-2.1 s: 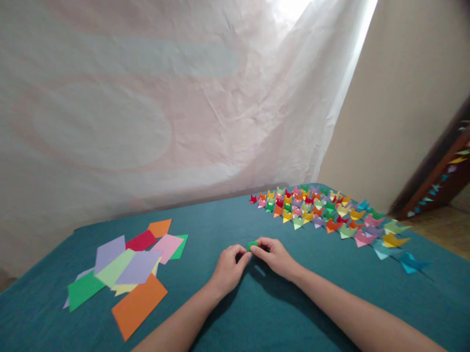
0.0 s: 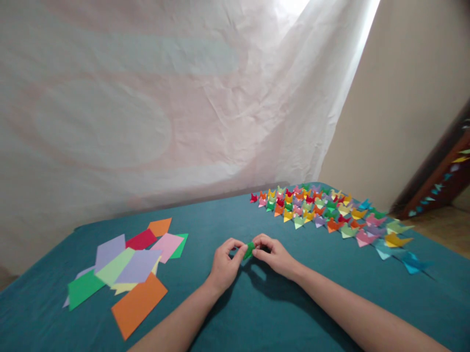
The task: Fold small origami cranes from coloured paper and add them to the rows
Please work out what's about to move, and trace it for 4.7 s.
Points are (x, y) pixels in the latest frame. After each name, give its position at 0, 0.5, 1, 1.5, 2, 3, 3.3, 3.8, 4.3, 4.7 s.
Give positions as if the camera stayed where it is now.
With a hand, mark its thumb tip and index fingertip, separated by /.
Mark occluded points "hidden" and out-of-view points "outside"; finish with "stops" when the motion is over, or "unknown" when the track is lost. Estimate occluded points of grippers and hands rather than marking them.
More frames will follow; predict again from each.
left hand: (247, 247)/(247, 253) (246, 245)/(247, 249) (248, 250)/(247, 252) (246, 248)/(244, 251) (247, 248)/(251, 247) (248, 250)/(250, 240) (250, 254)/(250, 239) (251, 257)/(250, 239) stops
right hand: (253, 252)/(252, 252) (253, 250)/(252, 254) (253, 252)/(251, 255) (256, 246)/(254, 249) (256, 245)/(256, 245) (257, 245)/(254, 241) (258, 244)/(254, 241) (257, 246)/(254, 241) (257, 248)/(254, 245) (258, 249)/(257, 247)

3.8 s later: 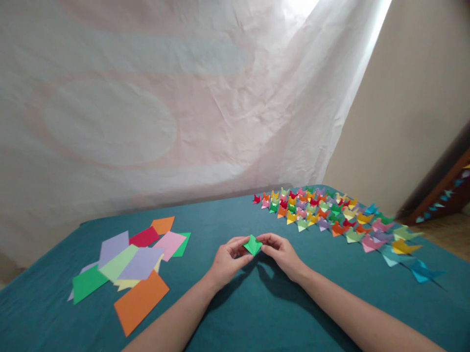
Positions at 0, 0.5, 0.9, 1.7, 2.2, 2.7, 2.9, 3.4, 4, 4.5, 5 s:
small folded green origami paper: (253, 245) (252, 247) (253, 248) (252, 252) (252, 254) (250, 254) (250, 253) (251, 256) stops
left hand: (254, 258)/(253, 240) (254, 258)/(254, 241) (254, 260)/(255, 241) (253, 265)/(255, 245) (256, 265)/(255, 252) (252, 262)/(254, 249) (253, 261)/(254, 247) (249, 253)/(253, 247) (252, 255)/(254, 249) (248, 257)/(253, 246) (246, 255)/(251, 243)
right hand: (260, 247)/(257, 242) (259, 249)/(257, 246) (261, 250)/(260, 248) (262, 253)/(258, 252) (261, 254)/(257, 254) (260, 251)/(257, 252) (260, 251)/(257, 251) (259, 254)/(254, 252) (258, 252)/(255, 253) (257, 253)/(253, 252) (254, 255)/(253, 252)

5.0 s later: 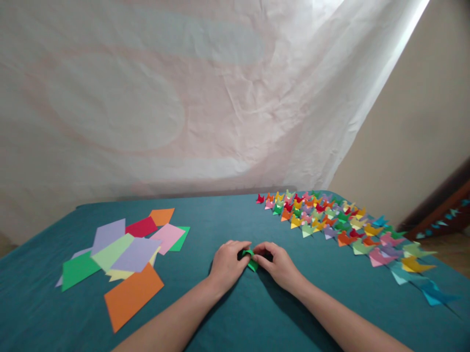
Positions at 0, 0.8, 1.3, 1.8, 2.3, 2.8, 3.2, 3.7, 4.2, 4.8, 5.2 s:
left hand: (247, 257)/(253, 244) (253, 255)/(255, 250) (252, 254)/(257, 250) (252, 251)/(258, 248) (257, 262)/(257, 249) (256, 264)/(258, 249) (254, 263)/(259, 251) (254, 263)/(260, 254) stops
right hand: (255, 257)/(254, 254) (255, 256)/(255, 254) (256, 255)/(253, 253) (256, 255)/(252, 253) (255, 253)/(253, 253) (256, 254)/(254, 253) (258, 255)/(253, 255) (259, 255)/(258, 260) (263, 255)/(259, 257) (264, 264)/(259, 264) (262, 266)/(261, 265)

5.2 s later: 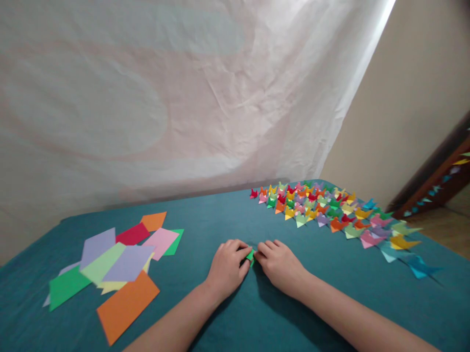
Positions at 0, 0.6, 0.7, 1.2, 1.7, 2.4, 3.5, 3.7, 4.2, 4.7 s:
left hand: (249, 260)/(255, 252) (249, 263)/(256, 254) (249, 264)/(256, 253) (244, 268)/(256, 256) (243, 265)/(255, 250) (243, 265)/(254, 251) (243, 265)/(255, 250) (243, 266)/(254, 249) (245, 260)/(254, 250) (239, 254)/(245, 250)
right hand: (259, 261)/(258, 260) (262, 257)/(259, 258) (263, 257)/(258, 257) (262, 257)/(256, 258) (262, 256)/(253, 253) (260, 255)/(252, 255) (260, 253)/(249, 257) (263, 250)/(251, 251) (259, 253)/(252, 255) (261, 254)/(249, 250)

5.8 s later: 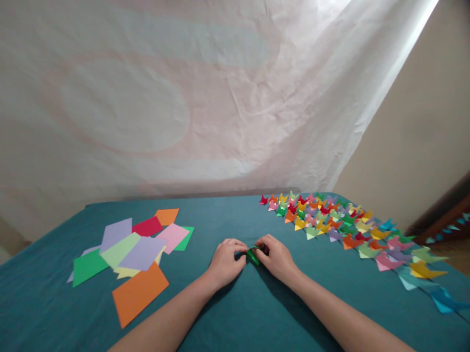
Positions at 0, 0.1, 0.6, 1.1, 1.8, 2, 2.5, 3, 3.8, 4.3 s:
left hand: (244, 257)/(252, 254) (244, 255)/(252, 254) (247, 251)/(252, 253) (251, 251)/(253, 253) (256, 251)/(255, 249) (256, 252)/(255, 248) (256, 254)/(255, 248) (255, 254)/(256, 245) (255, 253)/(255, 245) (255, 250)/(257, 252)

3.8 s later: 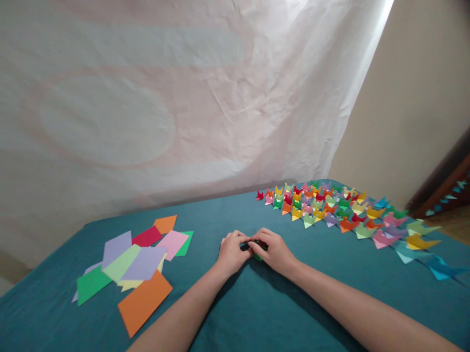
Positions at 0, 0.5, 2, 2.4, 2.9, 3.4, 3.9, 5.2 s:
left hand: (254, 249)/(254, 241) (254, 246)/(257, 248) (252, 246)/(255, 245) (253, 247)/(254, 247) (252, 247)/(253, 248) (251, 247)/(251, 250) (252, 248)/(251, 251) (249, 252)/(254, 249)
right hand: (252, 244)/(249, 244) (253, 243)/(248, 243) (261, 246)/(255, 245) (261, 246)/(255, 245) (257, 249)/(254, 244) (256, 248)/(253, 248) (256, 247)/(255, 248) (258, 250)/(255, 251)

